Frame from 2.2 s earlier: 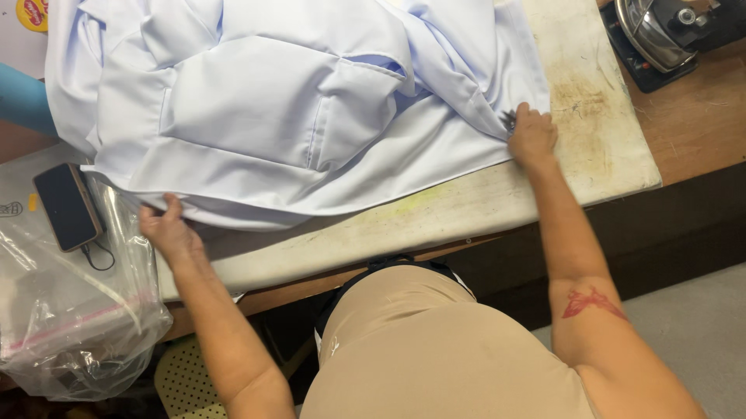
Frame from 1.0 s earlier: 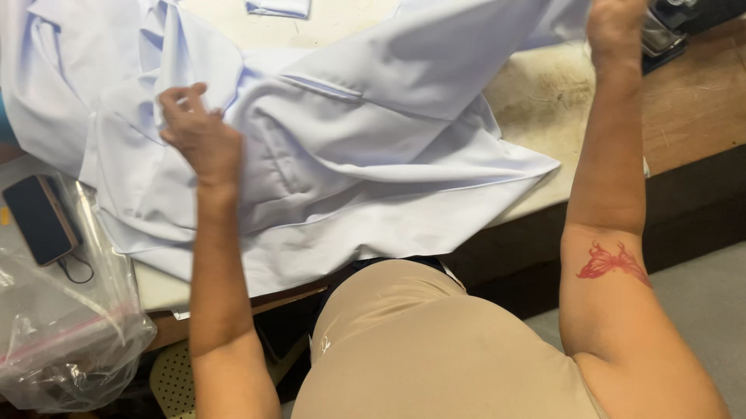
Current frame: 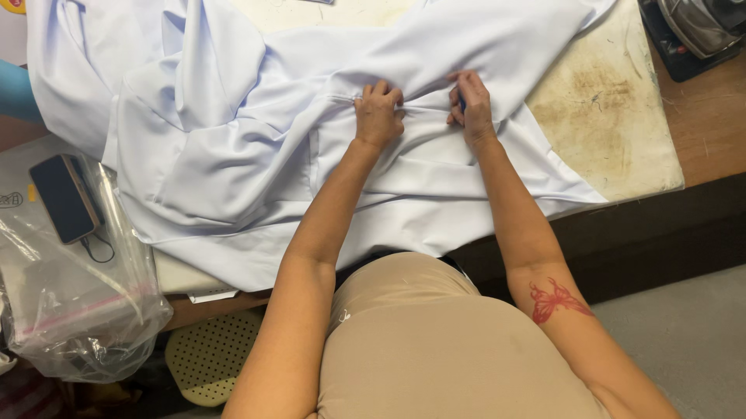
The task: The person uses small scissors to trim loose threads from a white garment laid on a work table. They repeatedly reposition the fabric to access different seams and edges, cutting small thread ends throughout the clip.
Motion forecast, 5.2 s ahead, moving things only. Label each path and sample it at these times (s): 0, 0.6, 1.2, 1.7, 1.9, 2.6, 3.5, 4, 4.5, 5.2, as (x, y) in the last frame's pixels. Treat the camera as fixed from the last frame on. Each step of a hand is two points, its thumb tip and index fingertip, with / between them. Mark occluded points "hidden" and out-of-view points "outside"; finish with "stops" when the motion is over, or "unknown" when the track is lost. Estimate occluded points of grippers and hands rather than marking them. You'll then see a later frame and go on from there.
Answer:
white garment: (309, 151) (308, 150) (305, 154) (322, 142) (318, 139) (298, 147) (326, 155) (303, 161) (304, 157) (332, 159)
small blue-handled thread scissors: (459, 105) (415, 105) (439, 98) (523, 122) (680, 90) (565, 132) (634, 181) (612, 84) (648, 115) (582, 230)
left hand: (399, 113)/(400, 105) (391, 90)/(389, 92) (347, 100)/(347, 104) (237, 177)/(180, 166) (233, 177)/(215, 160) (318, 257)/(311, 247) (266, 274)/(278, 261) (230, 287)/(239, 282) (272, 286)/(269, 255) (514, 262)/(544, 204)
right hand: (461, 76)/(448, 81) (406, 103)/(416, 106) (434, 92)/(440, 94) (520, 127)/(535, 127) (637, 93)/(647, 87) (565, 138)/(573, 140) (623, 177)/(634, 181) (594, 94)/(602, 97) (616, 118)/(629, 123) (562, 217)/(568, 223)

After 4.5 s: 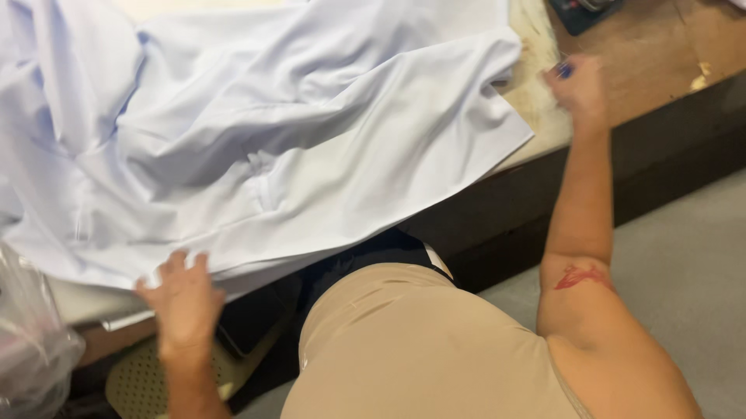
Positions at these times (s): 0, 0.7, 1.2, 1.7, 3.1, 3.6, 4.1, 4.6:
white garment: (233, 151) (259, 149) (231, 144) (229, 161) (311, 119) (316, 123) (289, 128) (275, 137)
small blue-handled thread scissors: (564, 69) (516, 186) (493, 147) (486, 110) (479, 56) (336, 88) (380, 36) (247, 144)
left hand: (219, 290)/(211, 259) (459, 228)/(477, 167) (363, 125)/(375, 124) (356, 185)/(358, 163) (186, 274)/(125, 263) (153, 195)/(129, 197) (53, 264)/(53, 242) (112, 251)/(118, 236)
right hand: (536, 75)/(549, 79) (498, 177)/(503, 182) (479, 138)/(478, 142) (481, 130)/(479, 107) (475, 70)/(480, 63) (329, 94)/(330, 69) (371, 39)/(371, 40) (239, 146)/(230, 143)

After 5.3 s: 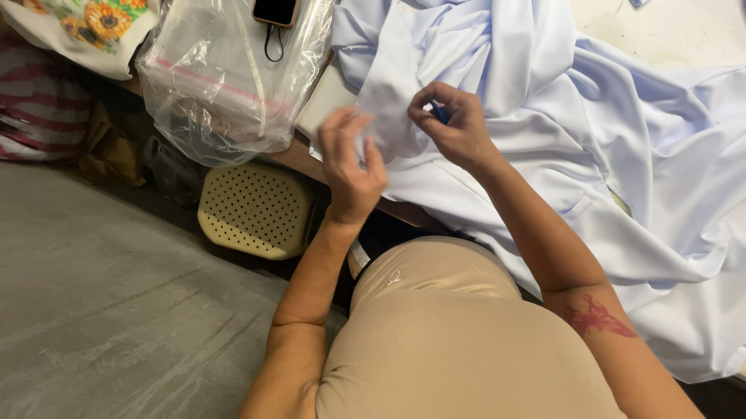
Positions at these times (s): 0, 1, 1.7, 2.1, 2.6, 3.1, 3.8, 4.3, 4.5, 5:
white garment: (559, 163) (546, 158) (542, 163) (538, 158) (548, 156) (551, 158) (555, 170) (545, 150) (572, 129) (565, 128)
small blue-handled thread scissors: (438, 112) (395, 110) (396, 112) (390, 111) (615, 157) (666, 224) (730, 303) (742, 283) (741, 290) (736, 304)
left hand: (376, 134)/(365, 110) (381, 109)/(381, 112) (377, 108)/(378, 111) (357, 106)/(358, 110) (378, 99)/(350, 92) (305, 48)/(296, 36) outside outside outside (414, 163)/(438, 128)
right hand: (413, 109)/(416, 108) (390, 117)/(410, 121) (393, 118)/(413, 123) (392, 114)/(412, 118) (595, 154)/(635, 145) (658, 221)/(661, 219) (718, 288)/(716, 294) (723, 270)/(734, 277) outside (725, 309)/(737, 296)

